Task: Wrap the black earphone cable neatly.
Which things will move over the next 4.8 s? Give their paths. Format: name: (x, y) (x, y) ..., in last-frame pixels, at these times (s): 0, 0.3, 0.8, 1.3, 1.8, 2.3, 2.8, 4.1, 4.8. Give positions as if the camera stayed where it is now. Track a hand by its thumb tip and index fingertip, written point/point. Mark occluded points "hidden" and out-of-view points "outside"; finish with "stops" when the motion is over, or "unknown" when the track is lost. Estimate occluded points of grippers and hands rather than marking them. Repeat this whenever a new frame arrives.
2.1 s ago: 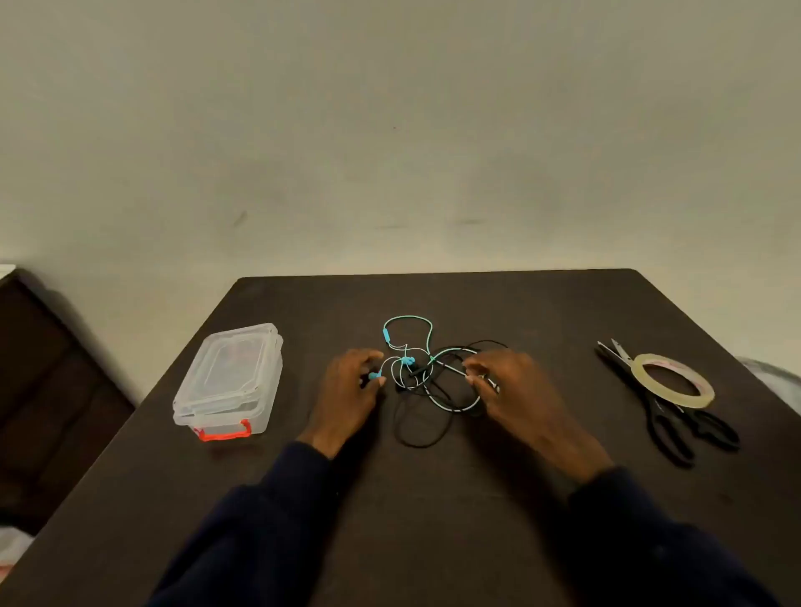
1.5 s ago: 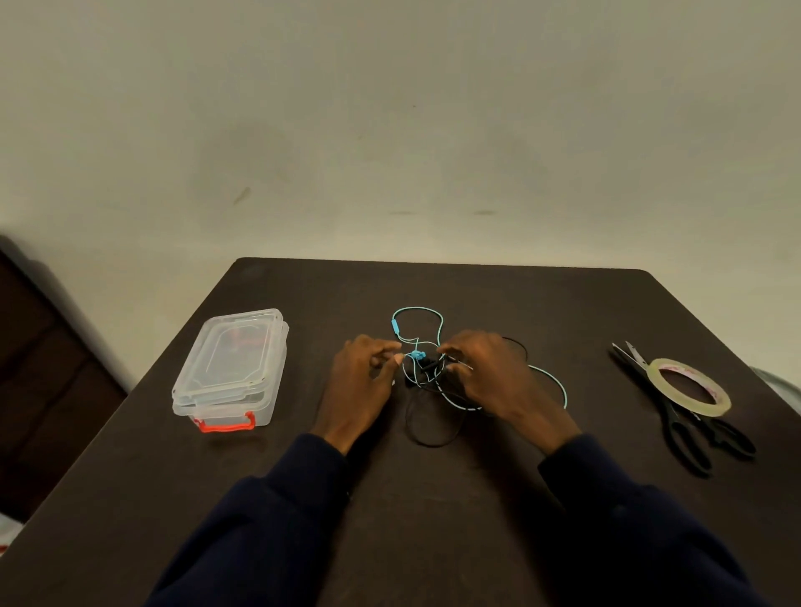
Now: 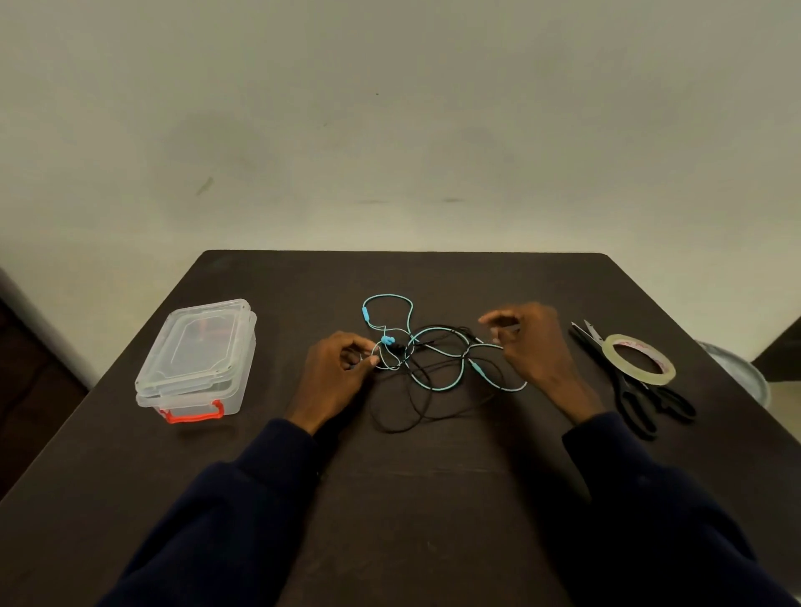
black earphones: (419, 373) (424, 374) (430, 372) (426, 371) (419, 372) (411, 373) (424, 360) (354, 399) (336, 388)
light blue earphones: (419, 344) (405, 355) stops
left hand: (378, 358)/(378, 350) (363, 352)/(360, 332) (420, 389)/(415, 369) (402, 389)/(399, 384) (370, 326)/(374, 316) (394, 307)/(404, 317) (363, 284)/(380, 295) (327, 390)/(342, 384) (295, 424)/(312, 401)
right hand: (502, 331)/(482, 323) (493, 341)/(490, 343) (503, 353)/(494, 366) (490, 346)/(489, 352) (485, 332)/(475, 338) (408, 321)/(409, 315) (419, 332)/(418, 332) (361, 403)/(358, 396) (387, 385)/(386, 389)

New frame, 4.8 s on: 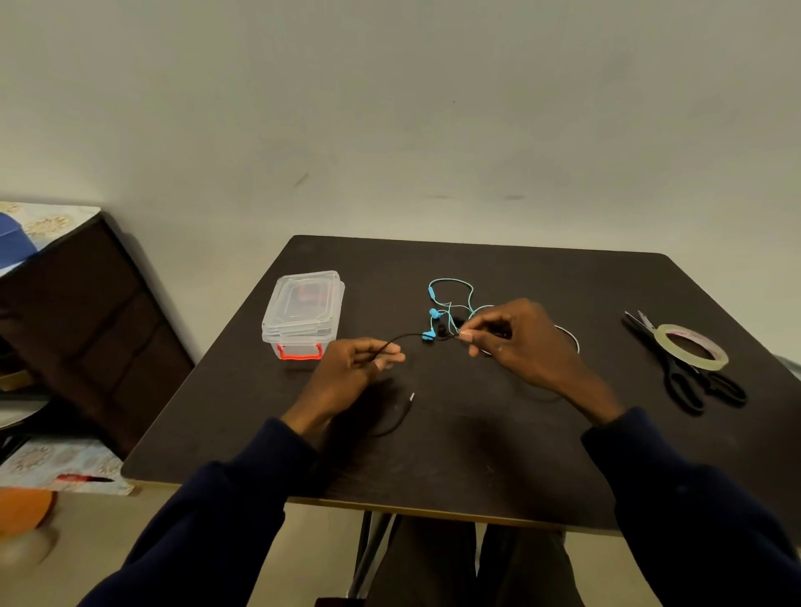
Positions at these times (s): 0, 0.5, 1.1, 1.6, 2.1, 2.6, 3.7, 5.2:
black earphones: (416, 338) (417, 343) (406, 350) (399, 349) (390, 355) (384, 366) (407, 365) (401, 340)
left hand: (382, 363)/(395, 348) (410, 353)/(420, 336) (346, 343)/(355, 323) (405, 334)/(410, 330) (345, 329)/(366, 291) (392, 316)/(417, 322) (417, 346)/(426, 318) (387, 354)/(390, 321)
right hand: (462, 333)/(460, 337) (426, 337)/(422, 336) (482, 328)/(480, 332) (416, 326)/(420, 331) (452, 326)/(450, 334) (415, 326)/(422, 335) (474, 317)/(472, 325) (467, 291)/(464, 288)

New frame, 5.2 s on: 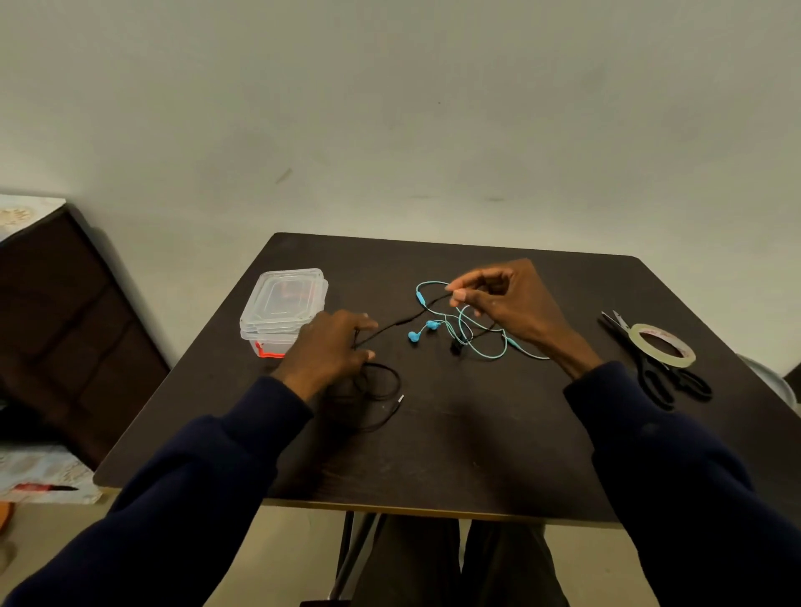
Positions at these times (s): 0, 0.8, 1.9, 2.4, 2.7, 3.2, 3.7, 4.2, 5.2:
black earphones: (388, 340) (384, 345) (375, 367) (378, 378) (376, 376) (377, 387) (386, 378) (423, 388) (421, 372)
left hand: (374, 354)/(376, 321) (375, 316)/(384, 327) (377, 349)/(389, 317) (395, 351)/(399, 345) (371, 334)/(377, 334) (357, 350)/(360, 340) (389, 402)/(395, 391) (399, 364)/(421, 355) (348, 310)/(355, 320)
right hand: (455, 292)/(452, 288) (462, 287)/(458, 287) (450, 342)/(447, 339) (409, 349)/(411, 350) (402, 353)/(401, 350) (414, 380)/(408, 374) (427, 383)/(425, 383) (459, 312)/(450, 303) (440, 358)/(436, 346)

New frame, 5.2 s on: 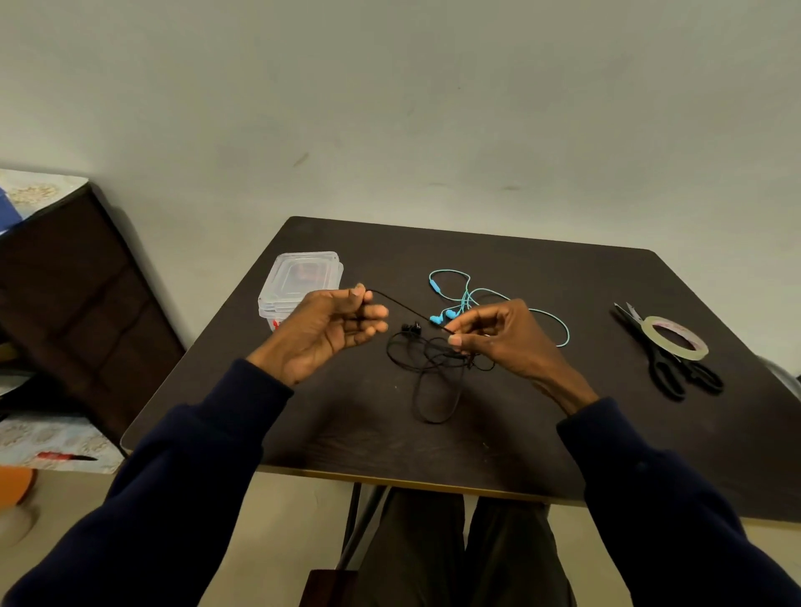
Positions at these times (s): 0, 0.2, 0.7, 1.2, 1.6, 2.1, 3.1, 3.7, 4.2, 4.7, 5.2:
black earphones: (436, 353) (436, 351) (442, 353) (436, 336) (418, 329) (432, 343) (433, 331) (393, 292) (412, 323) (421, 314) (397, 293)
left hand: (366, 290)/(373, 300) (386, 334)/(402, 340) (401, 323)/(409, 325) (327, 224)/(320, 248) (381, 303)/(387, 299) (387, 291)/(410, 297) (411, 266)/(421, 295) (386, 216)/(412, 207) (415, 282)/(441, 298) (427, 264)/(439, 282) (402, 227)/(422, 218)
right hand: (454, 340)/(451, 329) (450, 333)/(449, 322) (451, 304)/(444, 296) (447, 290)/(436, 278) (427, 248)/(422, 253) (427, 284)/(423, 288) (423, 270)/(422, 267) (390, 288)/(378, 299) (436, 298)/(427, 301) (436, 231)/(429, 234) (403, 311)/(388, 319)

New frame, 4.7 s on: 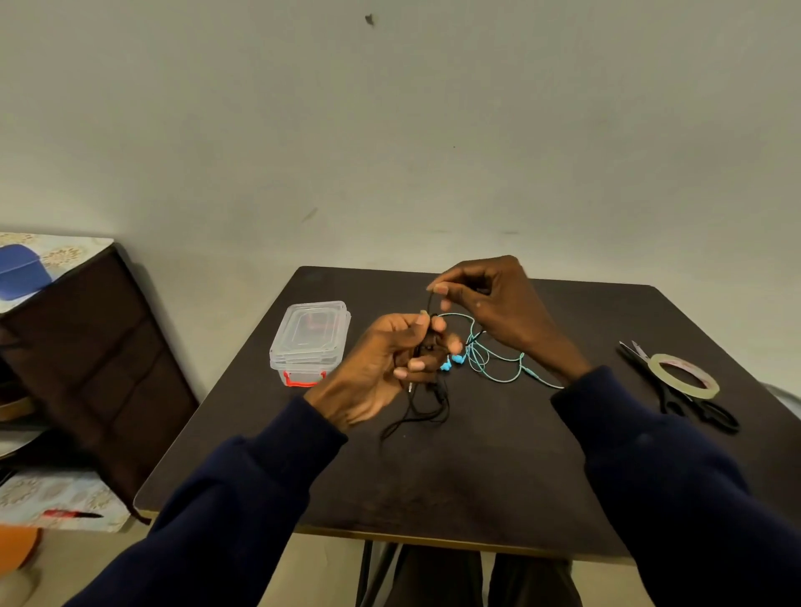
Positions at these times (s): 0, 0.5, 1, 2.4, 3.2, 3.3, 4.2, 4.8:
black earphones: (425, 365) (402, 345) (428, 364) (409, 332) (414, 350) (415, 347) (400, 338) (407, 321)
left hand: (429, 317)/(442, 334) (405, 283)/(423, 273) (427, 317)/(441, 332) (409, 285)/(433, 268) (411, 307)/(445, 340) (416, 315)/(441, 340) (403, 317)/(425, 338) (384, 285)/(388, 318)
right hand: (437, 286)/(431, 288) (408, 362)/(394, 370) (439, 292)/(436, 295) (408, 354)/(392, 365) (429, 312)/(427, 307) (429, 307)/(427, 305) (426, 329)/(419, 333) (410, 342)/(393, 344)

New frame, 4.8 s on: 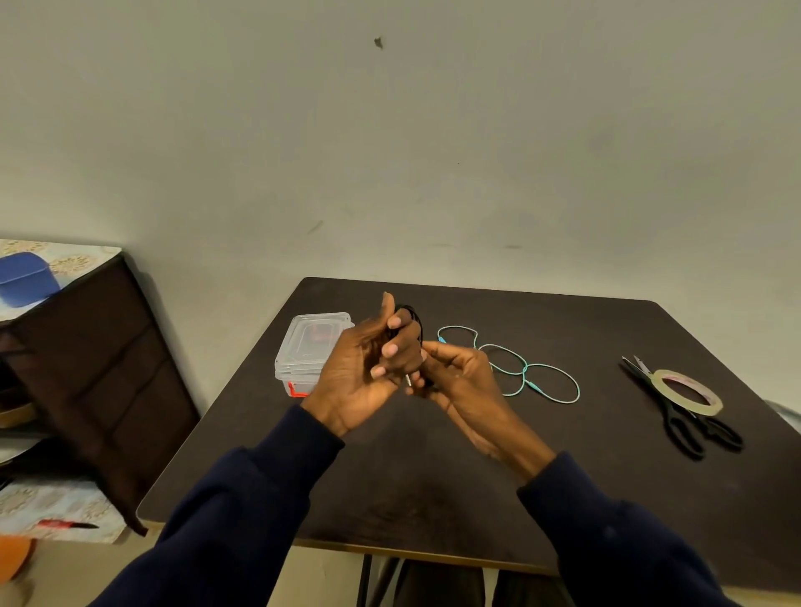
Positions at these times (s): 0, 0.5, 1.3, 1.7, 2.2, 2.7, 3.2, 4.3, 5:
black earphones: (414, 334) (410, 331) (432, 340) (428, 335) (436, 337) (447, 341) (445, 343) (441, 343) (428, 338)
left hand: (392, 299)/(397, 331) (390, 304)/(382, 330) (414, 302)/(419, 339) (417, 294)/(423, 333) (427, 297)/(430, 338) (441, 306)/(444, 347) (439, 305)/(442, 343) (436, 303)/(438, 329) (422, 301)/(428, 333)
right hand: (416, 356)/(400, 357) (422, 348)/(409, 340) (446, 345)/(438, 350) (461, 350)/(452, 337) (445, 364)/(446, 341) (450, 356)/(457, 336) (457, 350)/(446, 340) (451, 366)/(434, 349) (459, 375)/(450, 356)

